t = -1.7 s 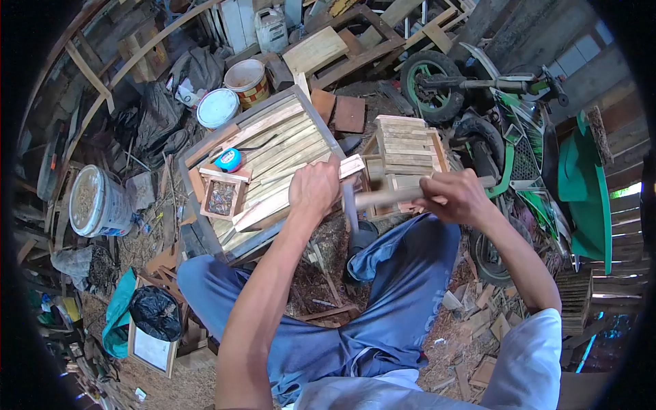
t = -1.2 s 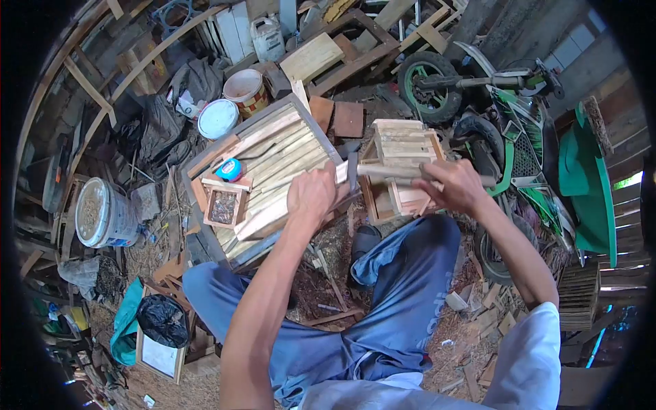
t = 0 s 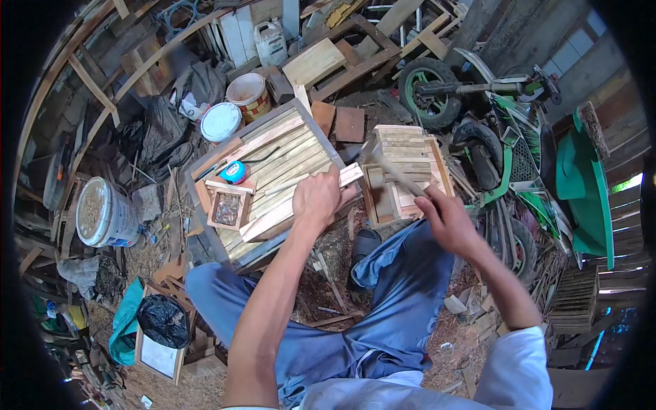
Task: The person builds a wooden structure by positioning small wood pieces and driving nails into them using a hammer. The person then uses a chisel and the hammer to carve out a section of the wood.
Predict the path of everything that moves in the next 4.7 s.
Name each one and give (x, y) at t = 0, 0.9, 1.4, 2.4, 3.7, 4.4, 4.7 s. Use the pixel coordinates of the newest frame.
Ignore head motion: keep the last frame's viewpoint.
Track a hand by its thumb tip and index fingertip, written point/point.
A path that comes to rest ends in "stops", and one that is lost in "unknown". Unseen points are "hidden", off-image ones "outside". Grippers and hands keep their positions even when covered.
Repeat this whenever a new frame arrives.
wooden-handled hammer: (406, 181) (373, 211) (383, 207) (400, 183) (412, 182) (411, 192) (395, 199)
right hand: (418, 200)/(426, 207) (373, 222)/(362, 240) (384, 218)/(376, 237) (402, 208)/(410, 213) (402, 211)/(407, 216) (402, 221)/(409, 225) (397, 226)/(407, 228)

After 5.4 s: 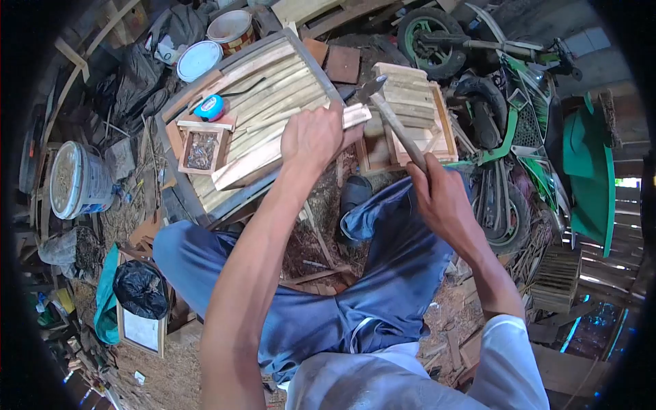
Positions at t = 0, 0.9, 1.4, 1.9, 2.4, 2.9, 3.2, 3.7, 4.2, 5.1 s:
wooden-handled hammer: (403, 137) (430, 139) (398, 143) (408, 118) (412, 122) (408, 140) (425, 111) (413, 139) (449, 123) (429, 127)
left hand: (360, 125)/(328, 117) (357, 123)/(324, 114) (348, 119)/(319, 113) (345, 120)/(324, 108) (353, 118)/(325, 113) (362, 120)/(328, 113) (361, 122)/(327, 116) (363, 124)/(329, 118) (362, 129)/(328, 119) (363, 131)/(330, 125)
right hand: (415, 164)/(422, 166) (439, 169)/(445, 177) (420, 152)/(435, 148) (426, 137)/(439, 134) (427, 138)/(436, 136) (430, 148)/(440, 145) (442, 140)/(439, 153) (423, 164)/(430, 168) (432, 162)/(433, 165) (429, 165)/(431, 165)

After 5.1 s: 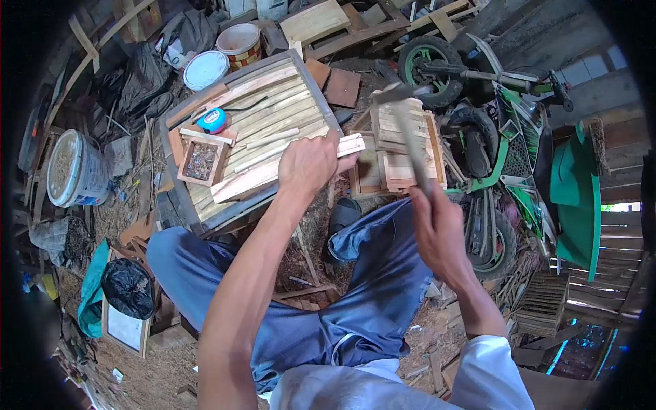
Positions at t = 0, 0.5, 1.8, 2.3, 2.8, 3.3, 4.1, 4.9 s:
wooden-handled hammer: (416, 159) (392, 181) (424, 176) (407, 162) (394, 156) (420, 141) (391, 163) (412, 155)
pale wooden slat assembly: (287, 168) (288, 169) (284, 154) (285, 153) (287, 157) stops
left hand: (355, 158)/(325, 150) (358, 160)/(327, 150) (350, 143)/(318, 135) (354, 140)/(322, 132) (354, 144)/(322, 133) stops
right hand: (413, 194)/(416, 194) (396, 201)/(400, 202) (422, 205)/(420, 220) (405, 187)/(404, 202) (400, 176)/(406, 186) (408, 173)/(410, 180) (396, 186)/(403, 191) (401, 186)/(408, 187)

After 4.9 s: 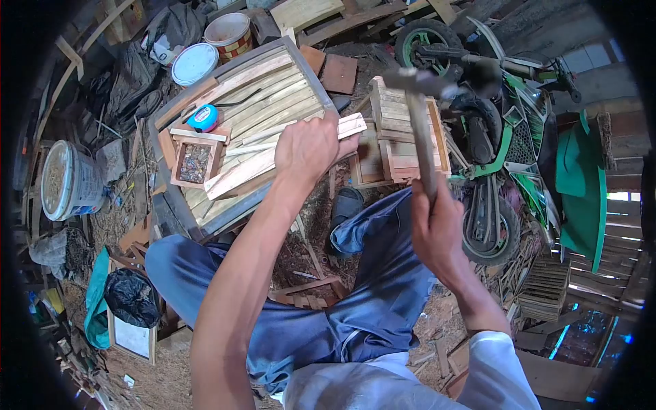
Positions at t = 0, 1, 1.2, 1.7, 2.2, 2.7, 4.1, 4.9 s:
wooden-handled hammer: (424, 152) (393, 168) (426, 161) (427, 158) (408, 148) (403, 153) (407, 153) (444, 148)
right hand: (414, 186)/(420, 186) (401, 195)/(407, 194) (411, 192)/(417, 190) (421, 193)/(426, 197) (418, 169)/(433, 164) (419, 168)/(430, 163) (417, 180)/(424, 183) (428, 186)/(432, 186)

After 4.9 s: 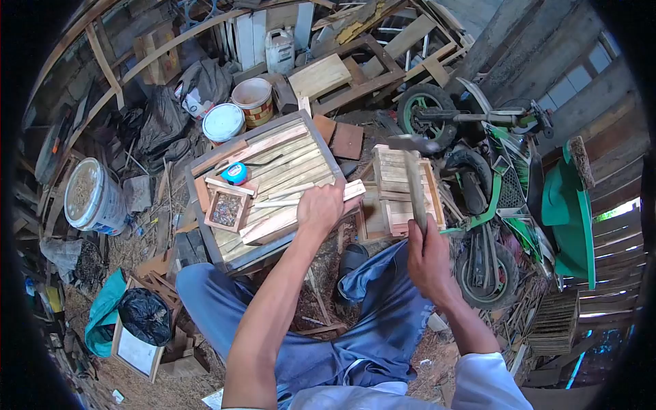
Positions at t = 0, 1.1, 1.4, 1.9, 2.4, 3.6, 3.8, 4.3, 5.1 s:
wooden-handled hammer: (417, 200) (420, 194) (367, 214) (379, 223) (375, 226) (394, 192) (395, 195) (396, 216) (397, 217)
right hand: (405, 228)/(410, 229) (411, 217)/(412, 214) (361, 228)/(364, 228) (367, 234)/(371, 229) (365, 237)/(369, 236) (393, 221)/(400, 225) (395, 220)/(403, 224) (394, 239)/(401, 241) (400, 241)/(403, 242)

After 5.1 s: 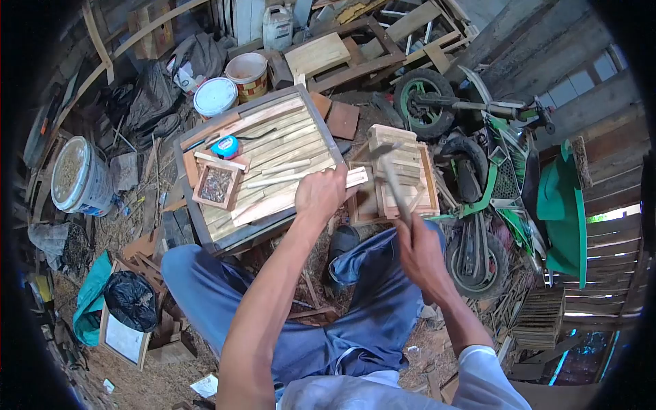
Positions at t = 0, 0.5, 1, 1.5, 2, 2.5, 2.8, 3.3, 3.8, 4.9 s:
wooden-handled hammer: (399, 198) (398, 203) (428, 196) (421, 203) (417, 212) (400, 202) (401, 187) (397, 190) (401, 196) (406, 185)
pale wooden slat assembly: (298, 197) (299, 198) (297, 192) (304, 181) (303, 181) (300, 182) stops
left hand: (356, 189)/(334, 178) (360, 188)/(336, 179) (357, 187)/(336, 171) (360, 175)/(351, 156) (357, 175)/(351, 156) (364, 174)/(340, 163) (363, 177)/(339, 167) stops
right hand: (401, 223)/(404, 224) (394, 231)/(398, 227) (419, 226)/(416, 230) (416, 226)/(412, 233) (413, 235)/(409, 243) (402, 221)/(403, 221) (402, 210)/(407, 212) (398, 217)/(405, 220) (398, 236)/(397, 234) (402, 225)/(409, 230)

